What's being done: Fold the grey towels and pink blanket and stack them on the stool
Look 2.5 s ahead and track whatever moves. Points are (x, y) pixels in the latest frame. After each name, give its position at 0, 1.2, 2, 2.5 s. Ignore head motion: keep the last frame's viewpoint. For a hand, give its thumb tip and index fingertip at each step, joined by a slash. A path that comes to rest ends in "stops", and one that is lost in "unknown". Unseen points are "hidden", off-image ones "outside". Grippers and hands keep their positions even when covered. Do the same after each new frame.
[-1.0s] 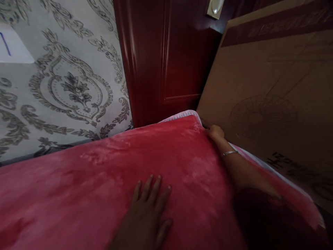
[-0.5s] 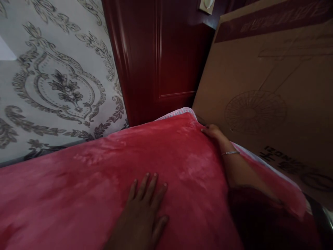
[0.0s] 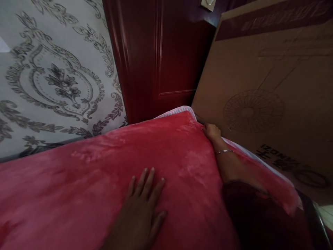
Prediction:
pink fleece blanket: (143, 179) (136, 186) (122, 196) (122, 196)
left hand: (162, 208)/(166, 181) (162, 203)/(165, 179) (162, 200)/(163, 177) (162, 198)/(162, 174)
right hand: (202, 128)/(204, 128) (222, 141)/(224, 142) (218, 152)/(219, 144) (233, 184)/(235, 170)

